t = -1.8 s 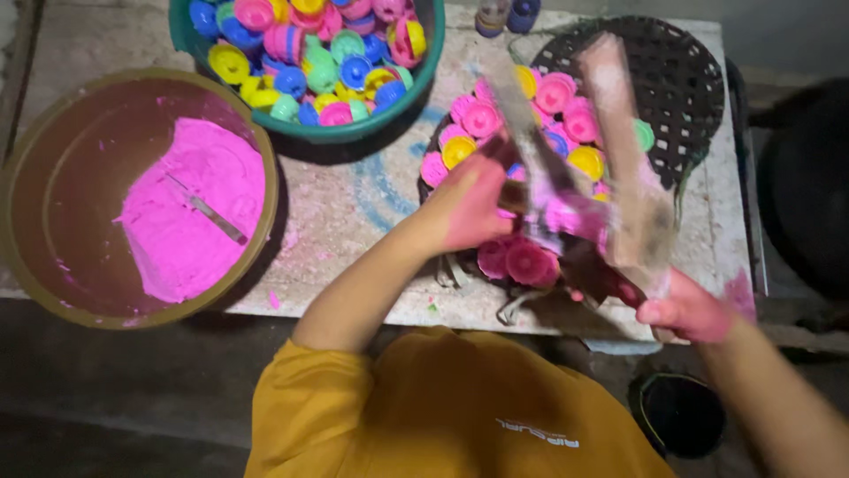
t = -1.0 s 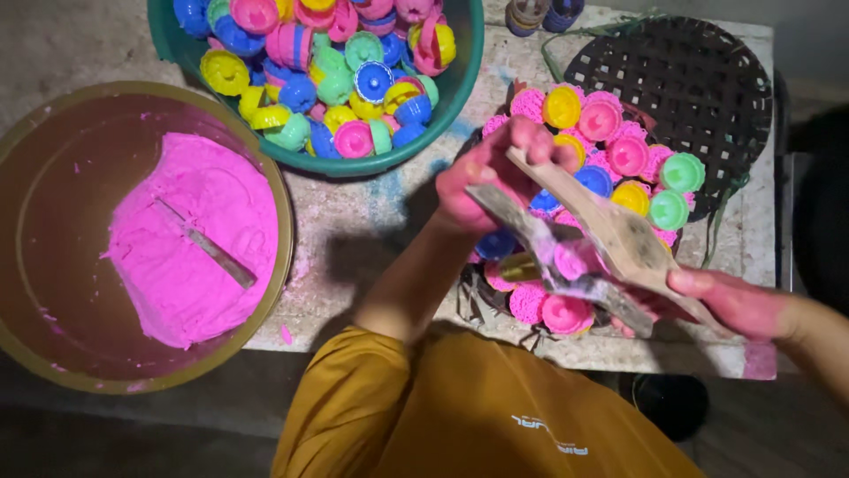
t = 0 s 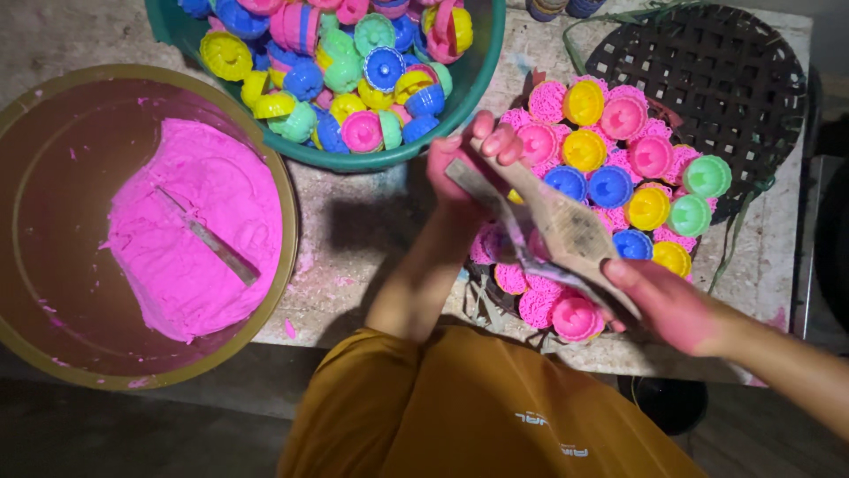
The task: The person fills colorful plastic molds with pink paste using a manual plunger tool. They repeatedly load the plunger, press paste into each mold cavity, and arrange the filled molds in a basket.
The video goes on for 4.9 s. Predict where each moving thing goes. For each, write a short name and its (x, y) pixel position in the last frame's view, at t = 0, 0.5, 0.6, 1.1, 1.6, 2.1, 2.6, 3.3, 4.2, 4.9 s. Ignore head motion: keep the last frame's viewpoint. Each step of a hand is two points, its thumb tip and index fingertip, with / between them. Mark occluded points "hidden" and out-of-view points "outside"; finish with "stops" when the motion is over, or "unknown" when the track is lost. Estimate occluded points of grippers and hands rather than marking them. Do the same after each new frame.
wooden plunger press with brass nozzle: (564, 239) (563, 230) (565, 223) (575, 219) (661, 216) (716, 318) (660, 353) (653, 346) (677, 339) (694, 314)
left hand: (452, 136)/(476, 133) (453, 115)/(478, 126) (457, 116)/(483, 122) (471, 108)/(514, 120) (510, 235)/(523, 198) (610, 276)/(645, 225) (596, 204)/(624, 245) (590, 202)/(606, 236) (625, 198)/(632, 230) (574, 302)/(591, 269)
right hand: (611, 264)/(599, 298) (610, 256)/(606, 301) (613, 255)/(611, 293) (629, 258)/(601, 267) (705, 279)/(650, 278) (778, 400)/(683, 372) (704, 393)/(664, 417) (686, 378)/(666, 389) (709, 372)/(690, 391) (732, 375)/(686, 352)

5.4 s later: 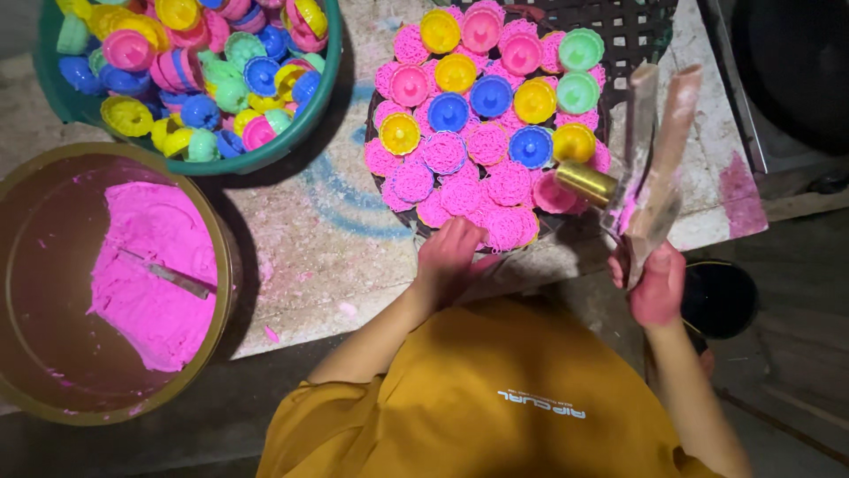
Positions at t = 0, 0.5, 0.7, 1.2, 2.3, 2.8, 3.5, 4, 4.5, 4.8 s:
wooden plunger press with brass nozzle: (641, 202) (660, 211) (677, 205) (664, 191) outside (100, 393) outside (82, 406) outside outside
metal knife: (167, 274) (167, 274) (167, 274) (167, 274) (167, 274) (146, 282) (110, 297) (94, 408) (102, 407) (110, 355)
left hand: (495, 260)/(480, 236) (488, 234)/(478, 222) (478, 259)/(503, 235) (480, 267)/(477, 224) outside/(204, 476) (88, 436)/(86, 418) outside (90, 407)/(71, 383) outside outside
right hand: (671, 249)/(621, 241) (691, 260)/(641, 261) (706, 259)/(652, 254) (699, 239)/(646, 241) outside outside (88, 316)/(87, 304) (86, 442)/(44, 446) (82, 442)/(21, 440) (87, 393)/(63, 373)

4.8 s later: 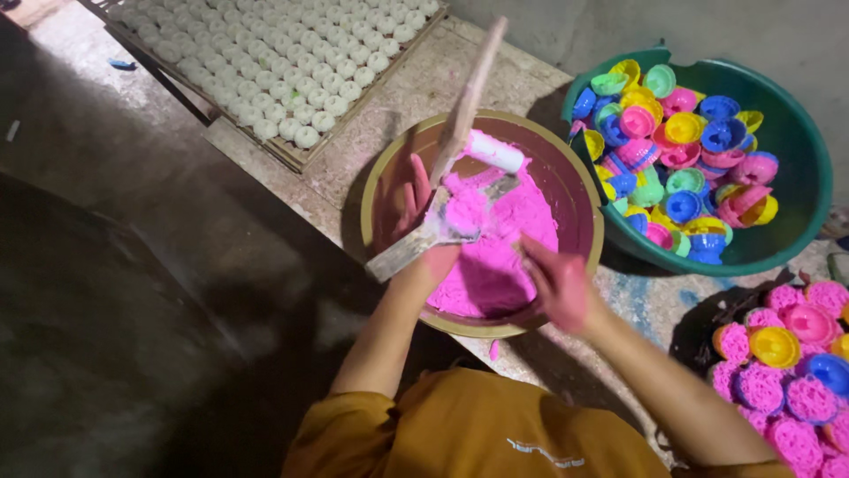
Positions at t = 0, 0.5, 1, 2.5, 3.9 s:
wooden plunger press with brass nozzle: (454, 199) (482, 229) (455, 238) (408, 164) outside
metal knife: (517, 250) (523, 229) (508, 252) (523, 248) (482, 219)
left hand: (463, 214)/(428, 163) (495, 239)/(488, 181) (470, 252)/(464, 220) (432, 218)/(427, 191) outside
right hand: (527, 266)/(521, 237) (543, 256)/(527, 242) (577, 283)/(546, 246) (538, 269)/(550, 213) outside

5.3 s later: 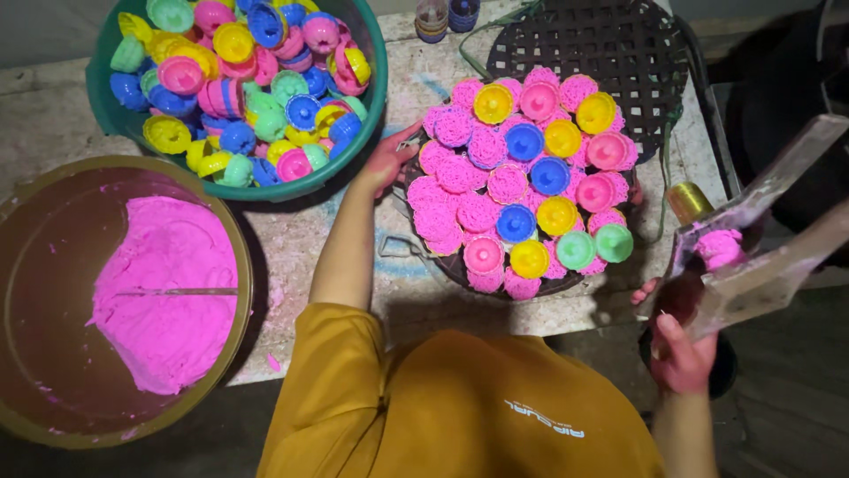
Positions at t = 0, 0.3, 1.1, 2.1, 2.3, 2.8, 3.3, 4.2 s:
wooden plunger press with brass nozzle: (736, 259) (724, 238) (704, 224) (704, 224) (704, 224) (704, 224) (713, 232) (785, 268)
dark woven basket of filled molds: (521, 186) (520, 180) (521, 178) (537, 156) (535, 155) (527, 160) stops
left hand: (417, 150)/(423, 124) (414, 152)/(418, 128) (412, 152)/(412, 138) (422, 118)/(435, 115) (409, 129)/(423, 135) (393, 164)/(387, 145) (514, 203)/(522, 189) (524, 194)/(526, 184)
right hand: (666, 320)/(677, 280) (656, 273)/(704, 258) (652, 224)/(645, 210) (639, 191)/(636, 175) (637, 204)/(633, 190) (649, 249)/(708, 219) (675, 280)/(736, 266) (721, 332)/(734, 293)

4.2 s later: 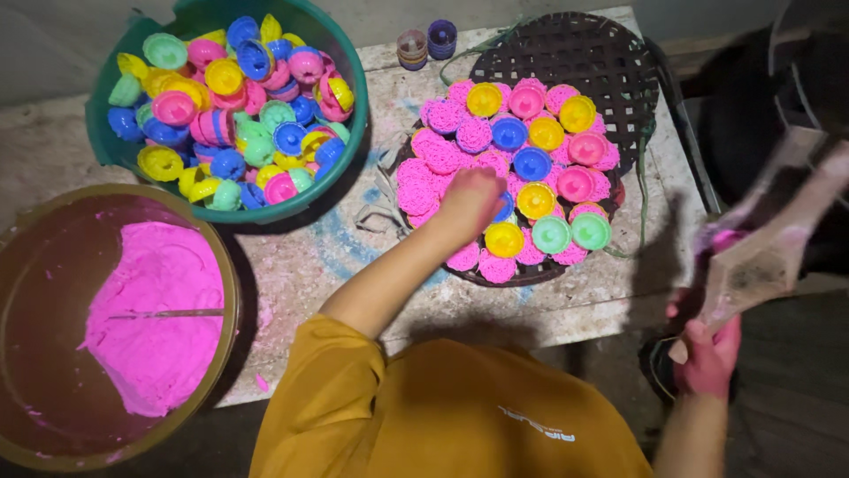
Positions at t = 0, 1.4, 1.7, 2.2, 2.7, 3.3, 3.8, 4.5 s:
wooden plunger press with brass nozzle: (749, 259) (454, 196) (467, 192) (472, 183) (479, 177) (554, 153) (509, 163) (503, 171)
left hand: (502, 199)/(504, 190) (348, 132)/(362, 139) (360, 132)/(374, 136) (359, 117)/(375, 121) (369, 106)/(405, 104) (453, 223)/(447, 175) (402, 95)/(429, 108) (417, 105)/(432, 119)
right hand: (694, 323)/(705, 286) (490, 219)/(495, 225) (501, 211)/(519, 237) (507, 205)/(515, 222) (519, 201)/(520, 219) (595, 189)/(560, 215) (558, 173)/(575, 226) (544, 180)/(555, 210)

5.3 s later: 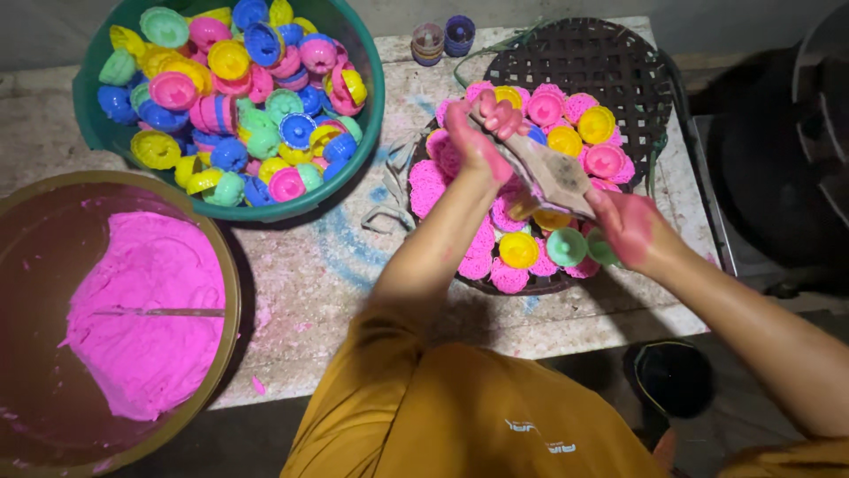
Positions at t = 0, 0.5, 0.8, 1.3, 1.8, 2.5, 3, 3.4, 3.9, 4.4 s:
wooden plunger press with brass nozzle: (550, 179) (572, 175) (606, 151) (553, 384) outside outside outside outside outside (3, 444)
metal knife: (162, 312) (162, 312) (162, 312) (162, 312) (162, 312) (127, 305) (100, 299) (144, 329) (198, 365) (88, 363)
left hand: (473, 97)/(484, 115) (501, 129)/(526, 153) (503, 176)/(490, 140) (567, 391)/(579, 350) outside outside/(45, 465) outside outside outside (36, 449)/outside
right hand: (594, 189)/(586, 206) (615, 200)/(605, 219) (642, 187)/(623, 206) (653, 434)/(667, 347) outside outside (127, 295)/(126, 285) (92, 348)/(106, 334) (225, 365)/(207, 363) (79, 371)/(87, 351)

